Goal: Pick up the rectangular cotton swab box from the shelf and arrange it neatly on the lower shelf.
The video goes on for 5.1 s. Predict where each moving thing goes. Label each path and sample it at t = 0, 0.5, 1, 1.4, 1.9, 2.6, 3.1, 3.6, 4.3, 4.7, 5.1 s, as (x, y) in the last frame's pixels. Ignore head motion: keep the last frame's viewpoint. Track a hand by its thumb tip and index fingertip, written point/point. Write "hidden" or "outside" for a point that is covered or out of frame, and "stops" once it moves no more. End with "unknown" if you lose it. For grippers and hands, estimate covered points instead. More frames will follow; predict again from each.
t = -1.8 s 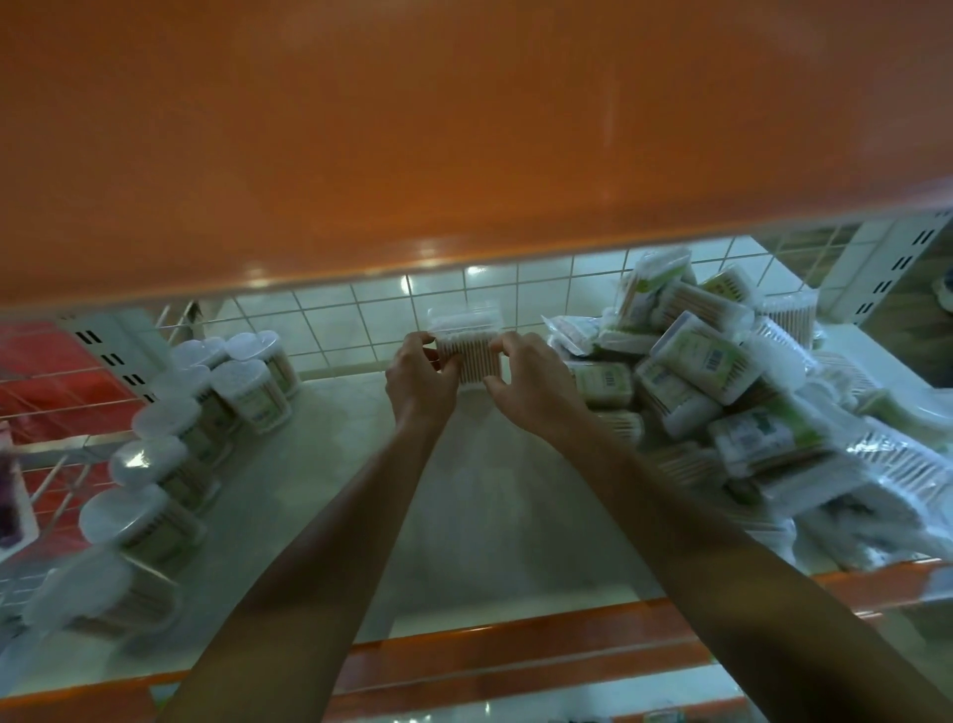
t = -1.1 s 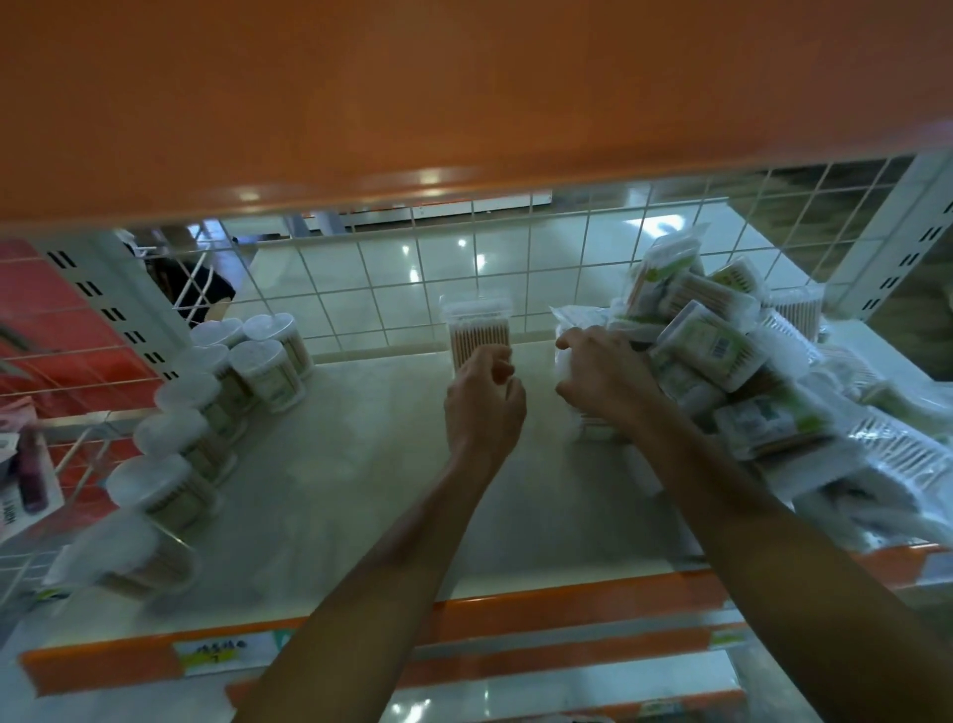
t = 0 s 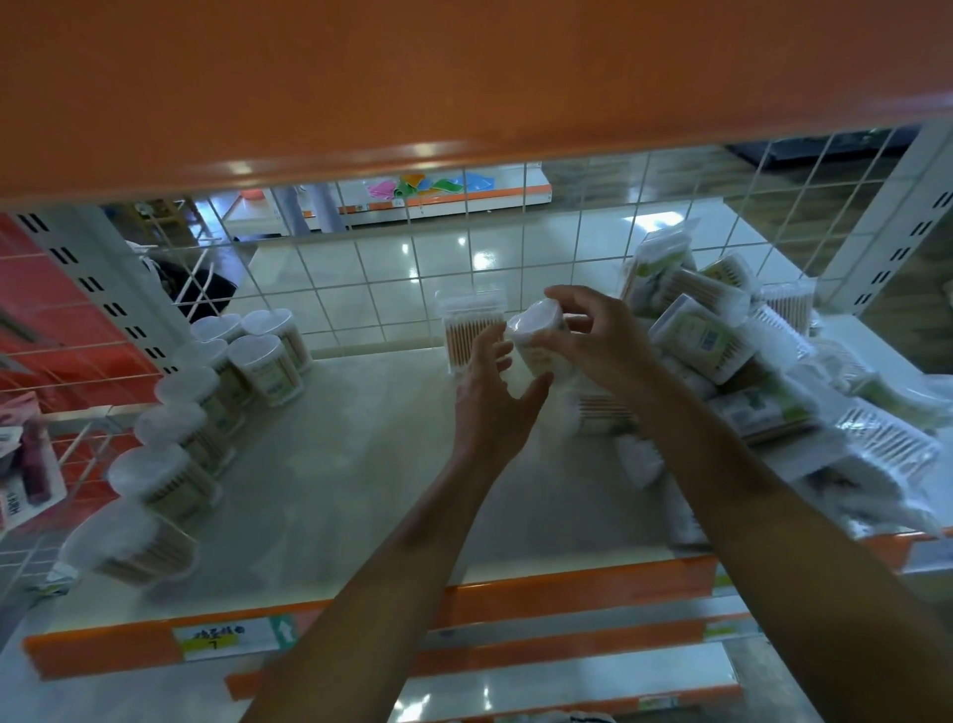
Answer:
heart-shaped cotton swab tub: (541, 338) (520, 353) (496, 371) (435, 399) (340, 397) (254, 399) (245, 388) (240, 384) (251, 393) stops
heart-shaped cotton swab tub: (599, 413) (599, 413) (599, 413) (599, 413) (599, 413) (599, 413) (599, 413) (599, 413) (599, 413) (599, 413) (572, 402)
left hand: (553, 373)/(505, 323) (510, 348)/(502, 325) (522, 389)/(489, 334) (440, 413)/(408, 367) (324, 399)/(315, 371) (268, 444)/(265, 403) (262, 436)/(259, 403) (265, 428)/(257, 389) (369, 400)/(362, 352) (489, 401)/(491, 357) (556, 428)/(551, 387)
right hand: (527, 328)/(545, 283) (531, 318)/(522, 307) (508, 341)/(476, 338) (448, 378)/(428, 348) (329, 414)/(328, 372) (256, 417)/(268, 382) (244, 400)/(262, 372) (218, 397)/(256, 372) (373, 407)/(375, 360) (495, 403)/(494, 354) (576, 417)/(554, 374)

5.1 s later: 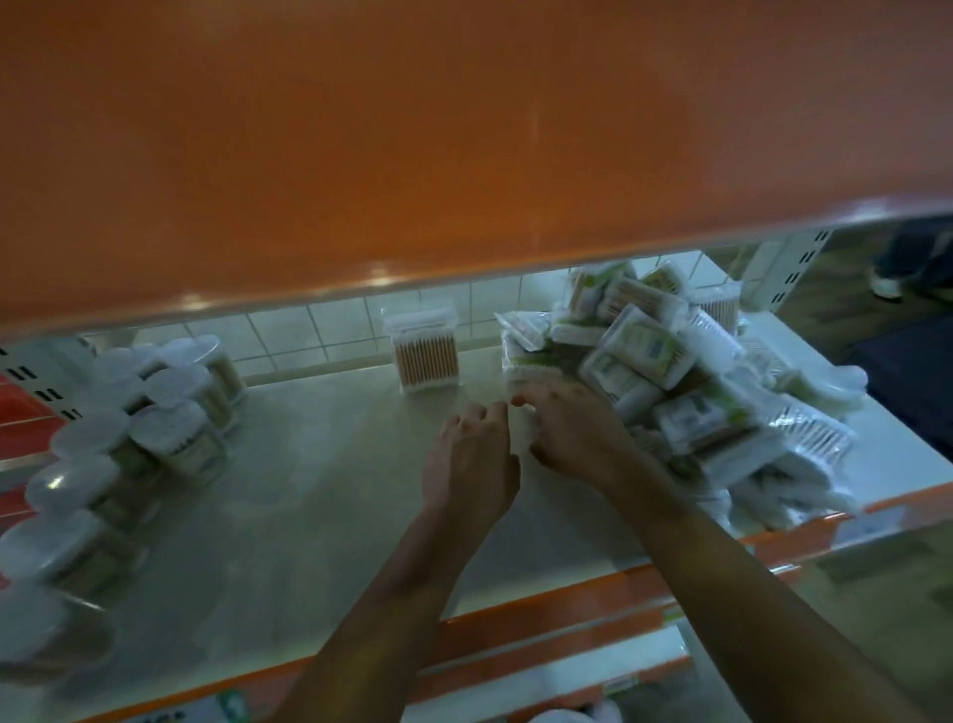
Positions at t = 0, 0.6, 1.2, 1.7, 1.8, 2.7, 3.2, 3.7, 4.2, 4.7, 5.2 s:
heart-shaped cotton swab tub: (543, 412) (495, 405) (414, 415) (272, 440) (247, 450) (168, 461) (162, 459) (167, 478) stops
heart-shaped cotton swab tub: (635, 453) (635, 453) (635, 453) (635, 453) (635, 453) (635, 453) (635, 453) (635, 453) (635, 453) (605, 457) (576, 461)
left hand: (516, 445)/(508, 403) (479, 441)/(455, 405) (413, 451)/(393, 428) (258, 472)/(237, 455) (234, 481)/(217, 464) (191, 491)/(170, 460) (180, 489)/(165, 462) (316, 482)/(317, 436) (455, 460)/(448, 414) (596, 476)/(591, 428) (586, 475)/(579, 437)
right hand: (535, 430)/(510, 388) (479, 395)/(487, 361) (400, 413)/(402, 378) (254, 474)/(262, 425) (227, 486)/(234, 435) (173, 496)/(172, 450) (175, 502)/(183, 427) (320, 480)/(315, 434) (457, 471)/(448, 423) (611, 439)/(584, 397) (605, 441)/(578, 402)

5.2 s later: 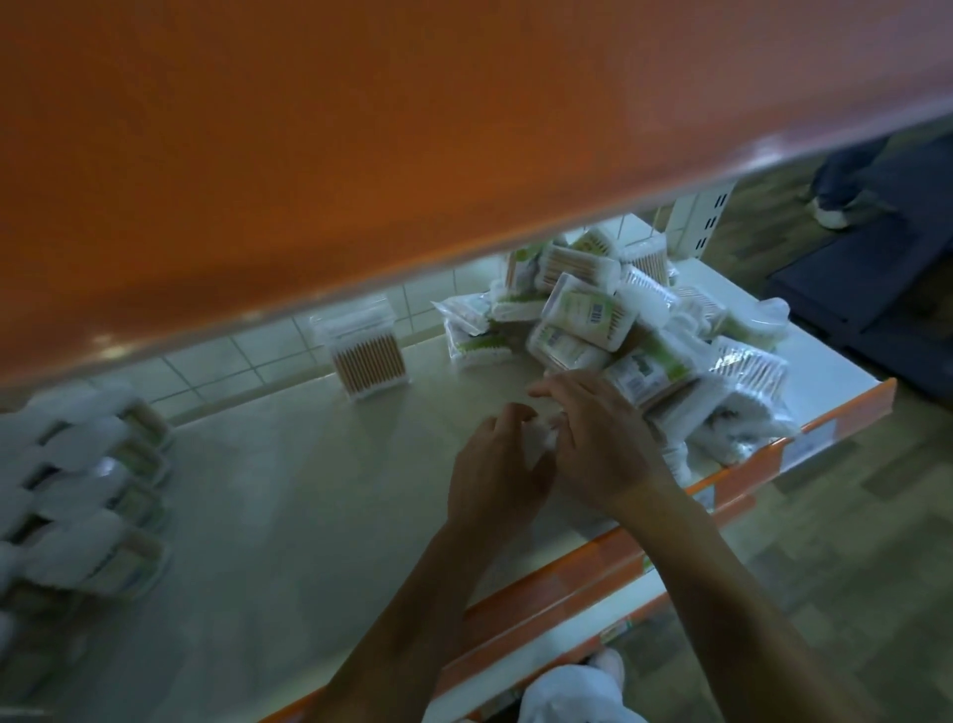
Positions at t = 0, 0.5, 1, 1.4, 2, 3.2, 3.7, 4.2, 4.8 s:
heart-shaped cotton swab tub: (539, 437) (465, 413) (380, 436) (287, 482) (114, 568) (94, 587) (85, 588) (87, 618) (87, 618)
left hand: (549, 451)/(536, 415) (490, 417)/(447, 375) (393, 436)/(356, 402) (260, 484)/(258, 440) (184, 608)/(192, 561) (154, 718)/(106, 642) (154, 707)/(107, 637) (262, 622)/(242, 548) (422, 512)/(423, 445)
right hand: (561, 415)/(529, 381) (471, 445)/(453, 380) (371, 466)/(350, 404) (271, 515)/(254, 476) (163, 582)/(139, 552) (98, 638)/(91, 568) (107, 643)/(103, 558) (243, 560)/(245, 484) (438, 472)/(431, 413)

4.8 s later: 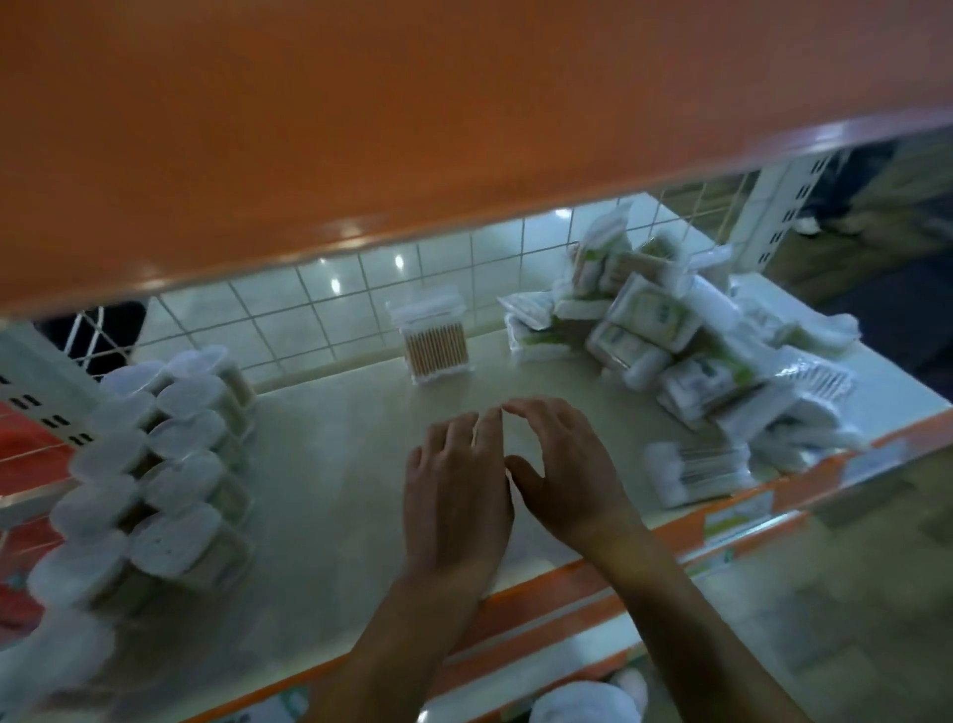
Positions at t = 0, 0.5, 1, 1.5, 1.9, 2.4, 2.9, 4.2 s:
green-labelled cotton swab pack: (597, 250) (597, 250) (587, 265) (587, 268) (525, 303) (455, 364) (379, 435) (396, 387)
left hand: (486, 487)/(491, 424) (545, 429)/(542, 383) (538, 340)/(528, 292) (538, 349)/(521, 299) (519, 356)/(479, 286) (466, 415)/(410, 333) (395, 465)/(341, 408) (403, 395)/(372, 384)
right hand: (505, 450)/(501, 395) (590, 290)/(597, 254) (602, 254)/(598, 232) (590, 240)/(589, 237) (526, 256)/(528, 251) (455, 303)/(457, 305) (384, 372)/(381, 375) (427, 403)/(422, 389)

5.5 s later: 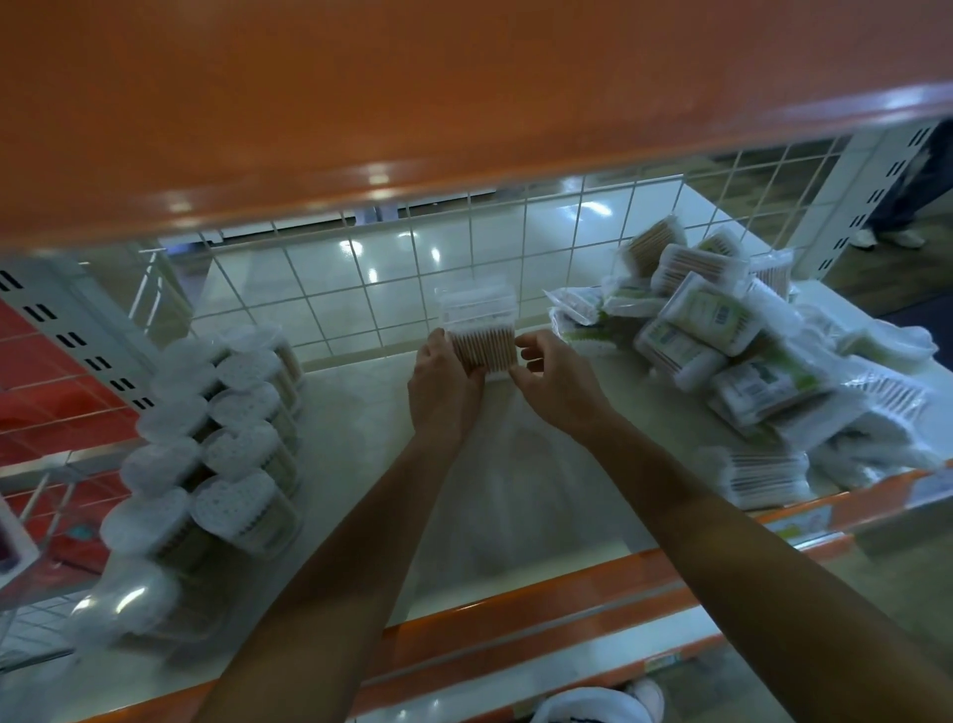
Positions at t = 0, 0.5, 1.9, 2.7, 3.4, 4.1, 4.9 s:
heart-shaped cotton swab tub: (753, 477) (753, 477) (653, 447) (557, 444) (422, 479) (303, 559) (251, 590)
left hand: (480, 363)/(447, 333) (511, 375)/(485, 315) (669, 457)/(654, 420) (537, 403)/(540, 416) (412, 452)/(402, 452) (344, 559)/(325, 484) (118, 559)/(105, 514)
right hand: (509, 362)/(513, 338) (566, 345)/(569, 308) (687, 428)/(659, 405) (533, 478)/(554, 395) (444, 471)/(428, 440) (316, 609)/(309, 488) (240, 644)/(261, 546)

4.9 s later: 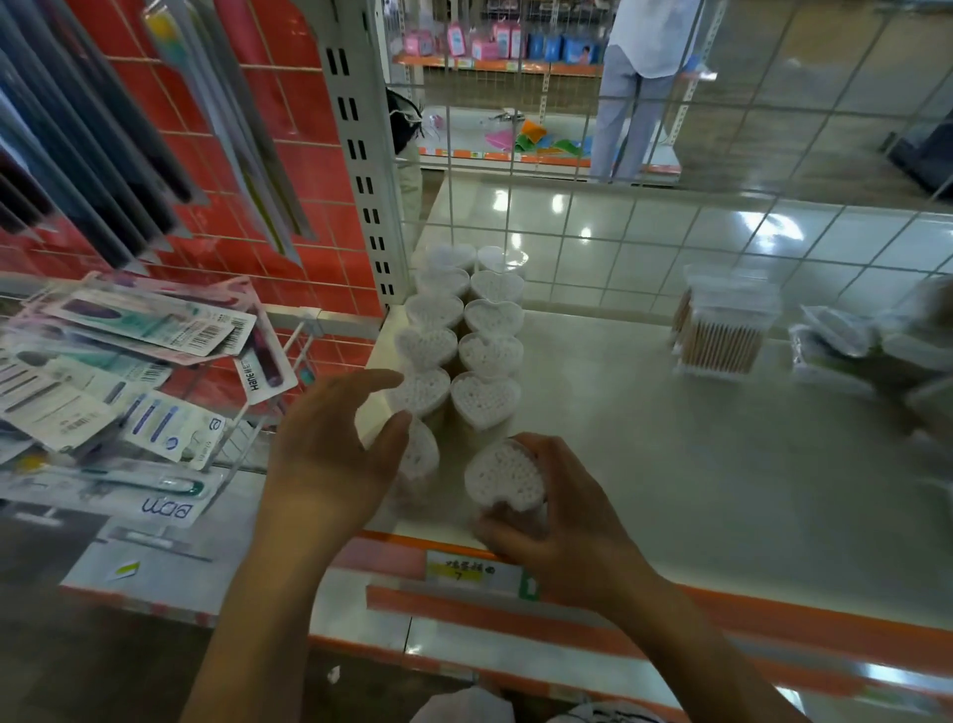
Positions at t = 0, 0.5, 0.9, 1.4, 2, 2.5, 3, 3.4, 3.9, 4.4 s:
heart-shaped cotton swab tub: (505, 482) (485, 478) (479, 476) (478, 473) (476, 472) (475, 469) (475, 470) (473, 470) (471, 471) hidden
left hand: (404, 410)/(400, 369) (409, 416)/(397, 382) (414, 419)/(410, 388) (414, 419)/(401, 389) (413, 419)/(413, 403) (411, 421)/(417, 411) (401, 402)/(386, 380) (578, 399)/(565, 376) (735, 412)/(724, 361) (940, 390)/(911, 335)
right hand: (471, 522)/(502, 448) (456, 508)/(484, 445) (452, 508)/(479, 438) (452, 498)/(479, 439) (449, 498)/(476, 435) (450, 493)/(477, 435) (454, 508)/(482, 445) (515, 505)/(543, 432) (662, 473)/(680, 416) (929, 435)/(939, 401)

